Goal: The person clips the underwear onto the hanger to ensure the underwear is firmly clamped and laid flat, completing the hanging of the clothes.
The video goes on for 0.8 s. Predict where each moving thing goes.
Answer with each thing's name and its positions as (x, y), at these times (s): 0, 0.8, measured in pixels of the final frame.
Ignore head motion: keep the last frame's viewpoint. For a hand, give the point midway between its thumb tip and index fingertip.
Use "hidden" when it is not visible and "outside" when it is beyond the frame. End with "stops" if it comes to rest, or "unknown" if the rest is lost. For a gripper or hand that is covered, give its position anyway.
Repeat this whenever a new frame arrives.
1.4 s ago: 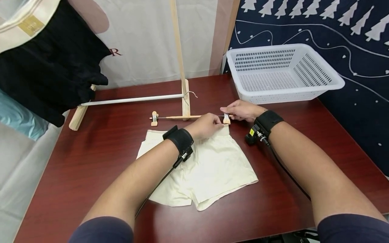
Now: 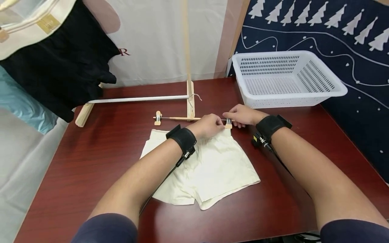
cream boxer shorts: (204, 165) (190, 168)
wooden clip hanger: (193, 119) (183, 118)
left hand: (224, 128) (154, 131)
right hand: (230, 119) (182, 115)

